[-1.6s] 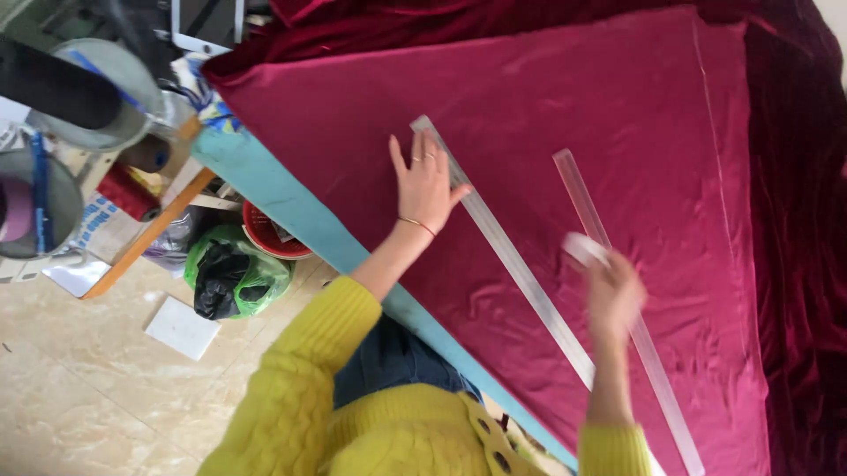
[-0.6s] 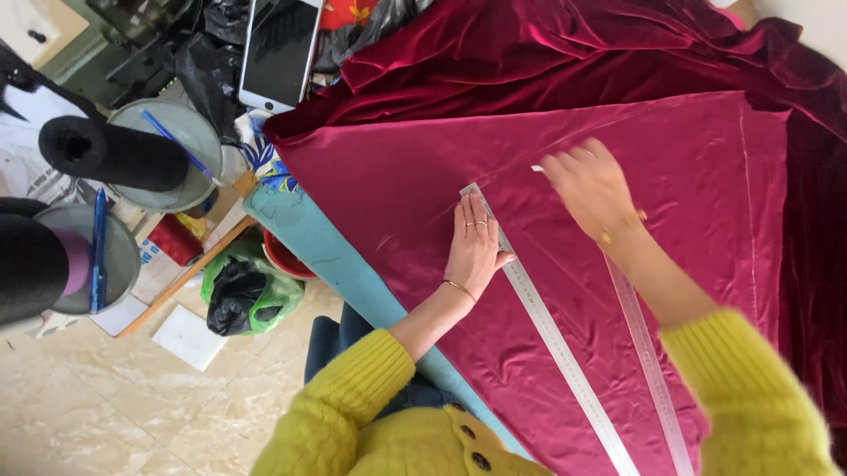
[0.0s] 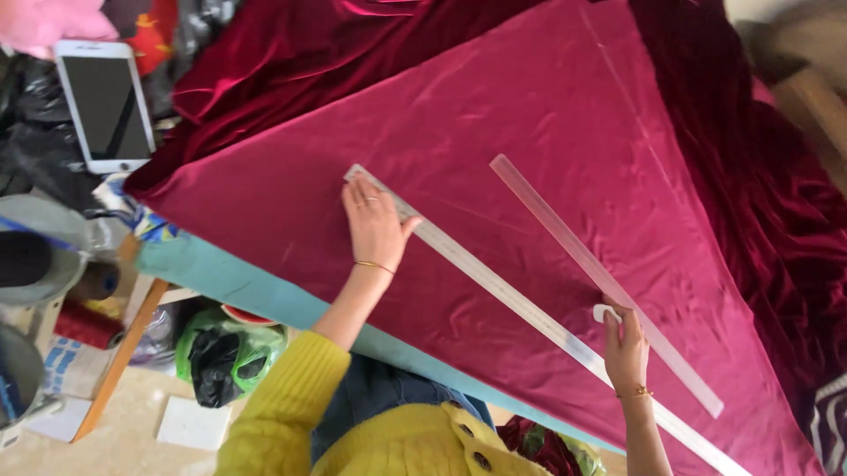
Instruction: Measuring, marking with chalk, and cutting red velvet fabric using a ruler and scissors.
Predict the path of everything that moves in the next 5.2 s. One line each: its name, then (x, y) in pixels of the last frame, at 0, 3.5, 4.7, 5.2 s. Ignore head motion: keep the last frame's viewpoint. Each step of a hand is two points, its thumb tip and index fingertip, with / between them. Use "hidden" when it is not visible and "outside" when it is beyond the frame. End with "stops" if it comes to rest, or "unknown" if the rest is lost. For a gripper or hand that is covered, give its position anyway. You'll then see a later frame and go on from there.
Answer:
long steel ruler: (536, 317) (652, 356) (598, 287) (541, 235)
white tailor's chalk: (605, 313) outside (707, 267) (409, 104)
left hand: (422, 219)/(371, 185) (480, 173)/(470, 168) (478, 165)/(439, 119) (474, 167)/(431, 119)
right hand: (609, 315)/(606, 309) outside (707, 279)/(710, 271) (415, 104)/(420, 103)

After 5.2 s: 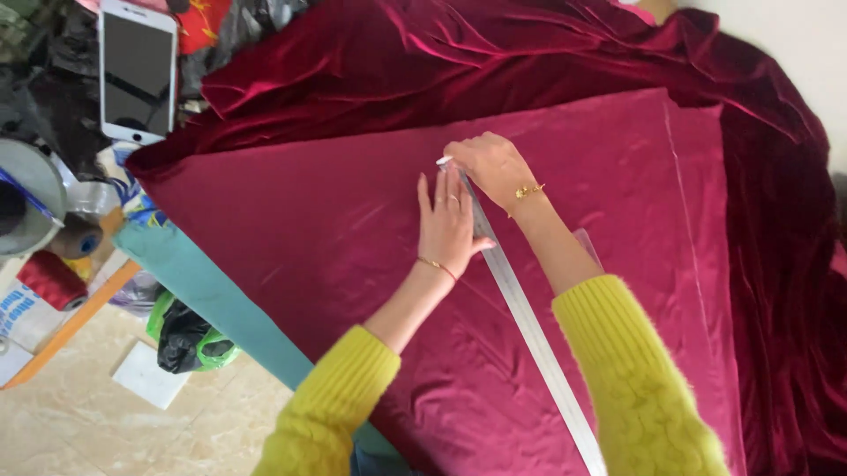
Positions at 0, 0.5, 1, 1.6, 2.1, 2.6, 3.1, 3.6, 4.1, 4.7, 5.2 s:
long steel ruler: (540, 346) (536, 334) (527, 326) (543, 355) outside outside outside outside (604, 436) outside outside
clear plastic ruler: (586, 246) (586, 246) (586, 246) (643, 377) (682, 397) (662, 368) (662, 368) (662, 368) (673, 388) (691, 403) (691, 403)
white tailor's chalk: (445, 160) (435, 167) (448, 163) (611, 374) outside outside outside outside outside outside outside
left hand: (493, 245)/(463, 182) (489, 245)/(461, 183) (488, 246)/(459, 183) (487, 248)/(459, 186) (497, 276)/(509, 270) (506, 269)/(526, 262) (537, 237)/(551, 236) (526, 228)/(539, 224) (522, 226)/(536, 226) (518, 218)/(533, 220) (524, 231)/(543, 220)
right hand: (451, 162)/(456, 163) (445, 162)/(450, 165) (465, 154)/(467, 162) (612, 375)/(610, 369) outside outside outside outside outside outside outside

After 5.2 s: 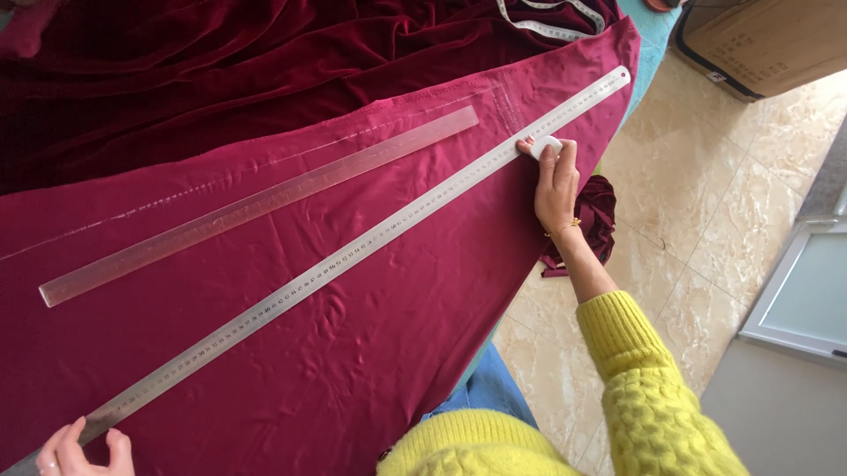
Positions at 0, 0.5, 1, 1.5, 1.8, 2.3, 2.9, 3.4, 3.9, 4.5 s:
long steel ruler: (337, 263) (330, 270) (222, 356) (160, 406) (159, 402) (169, 406) (254, 363) stops
clear plastic ruler: (270, 200) (270, 200) (270, 200) (270, 200) (270, 200) (270, 200) (231, 180) (201, 195) outside outside
white tailor's chalk: (545, 147) (541, 148) (202, 249) outside outside (94, 346) (317, 161) (285, 170) outside outside
left hand: (107, 429)/(81, 422) (101, 433)/(58, 447) (70, 436)/outside (89, 423)/outside (92, 417)/(8, 473) (103, 428)/(38, 466) (229, 473)/outside outside outside outside
right hand: (547, 146)/(543, 151) (546, 148)/(542, 149) (214, 247)/(220, 244) outside outside (105, 354)/(107, 333) (318, 167)/(343, 155) (283, 178)/(301, 168) outside outside

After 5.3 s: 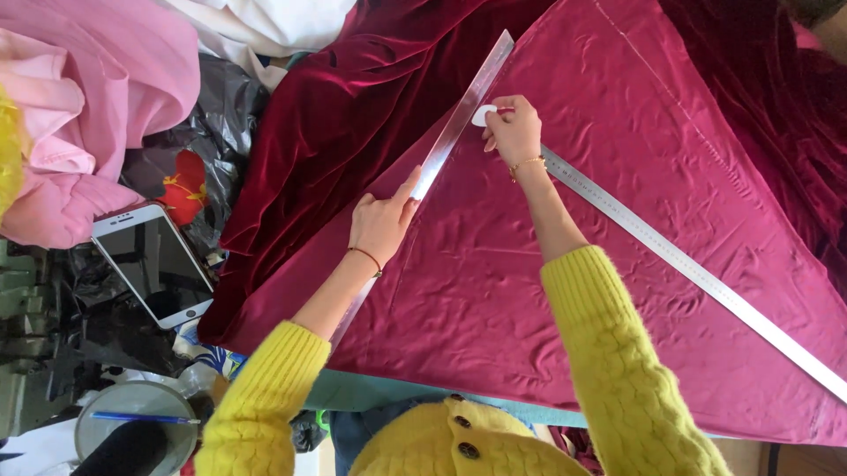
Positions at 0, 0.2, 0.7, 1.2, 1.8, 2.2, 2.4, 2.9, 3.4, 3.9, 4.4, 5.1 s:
clear plastic ruler: (413, 198) (413, 201) (418, 203) (410, 215) (403, 232) (389, 268) (390, 266) (386, 276) (368, 311) (371, 303) (365, 311) (368, 315)
white tailor's chalk: (484, 115) (480, 114) (438, 196) (467, 137) (432, 253) (436, 206) (430, 203) (406, 297) (411, 249) (373, 379) (393, 294) (379, 398)
left hand: (415, 202)/(418, 168) (414, 200)/(416, 168) (418, 204)/(418, 169) (416, 211)/(417, 178) (405, 224)/(405, 189) (392, 264)/(391, 231) (390, 263)/(390, 231) (386, 274)/(385, 242) (368, 318)/(367, 289) (369, 318)/(366, 291) (362, 339)/(358, 310) (363, 340)/(358, 313)
right hand: (489, 115)/(493, 104) (489, 116)/(488, 107) (453, 187)/(447, 178) (471, 139)/(474, 128) (443, 252)/(435, 239) (441, 211)/(440, 198) (435, 207)/(435, 196) (413, 300)/(406, 287) (414, 253)/(414, 240) (377, 370)/(372, 358) (396, 300)/(394, 286) (386, 402)/(377, 387)

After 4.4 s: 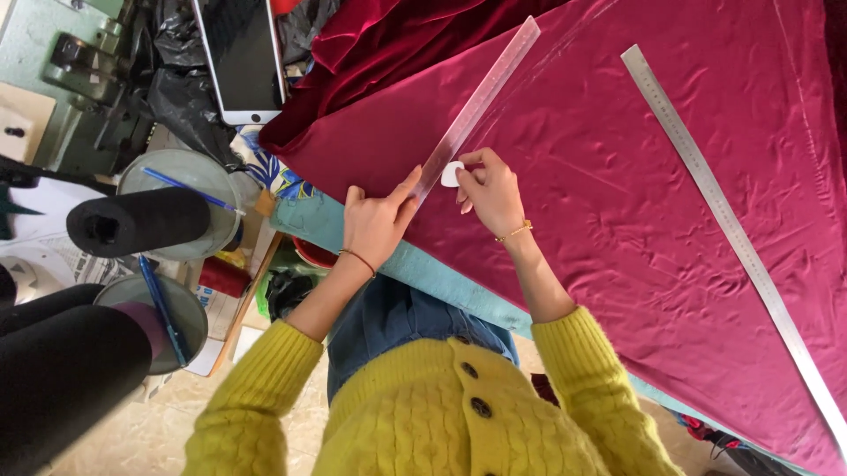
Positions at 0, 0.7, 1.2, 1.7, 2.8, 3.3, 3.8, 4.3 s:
long steel ruler: (737, 235) (737, 235) (737, 235) (737, 235) (755, 291) outside outside outside
clear plastic ruler: (437, 161) (433, 171) (458, 131) (580, 111) (680, 264) (700, 273) (705, 272) (712, 273)
white tailor's chalk: (453, 175) (409, 269) (460, 281) (551, 305) (829, 356) outside outside outside
left hand: (414, 202)/(420, 170) (414, 203)/(422, 170) (449, 174)/(450, 136) (671, 89)/(645, 102) (737, 304)/(696, 266) (735, 319)/(748, 290) (765, 301)/(786, 276) (812, 254)/(830, 240)
right hand: (460, 173)/(459, 163) (420, 268)/(413, 254) (471, 283)/(466, 279) (578, 310)/(568, 307) (833, 356)/(843, 374) outside outside outside

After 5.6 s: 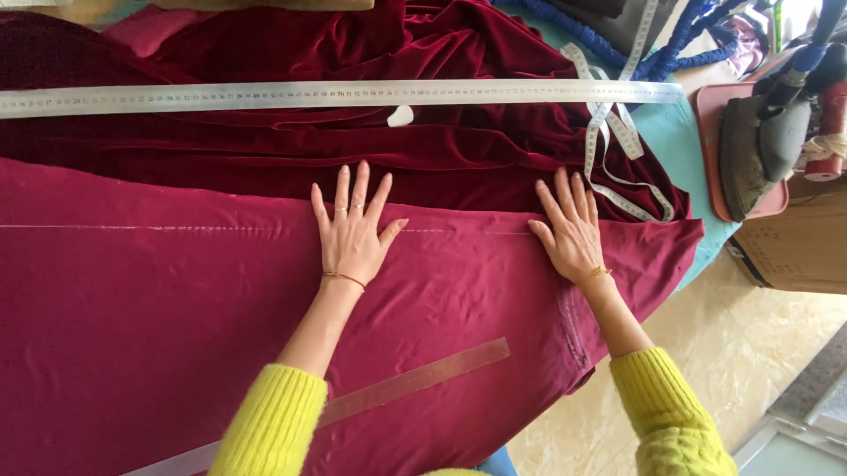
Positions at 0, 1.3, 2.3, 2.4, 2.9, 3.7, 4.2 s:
long steel ruler: (344, 94) (344, 94) (344, 94) (344, 94) (344, 94) (343, 87) outside
folded red velvet fabric: (251, 350) (228, 379) stops
left hand: (406, 224)/(391, 179) outside outside outside (382, 456)/(345, 429) (399, 396)/(364, 368) (399, 394)/(366, 368)
right hand: (528, 223)/(538, 186) (449, 358)/(442, 322) outside outside (455, 386)/(456, 349) (428, 99)/(427, 68) outside

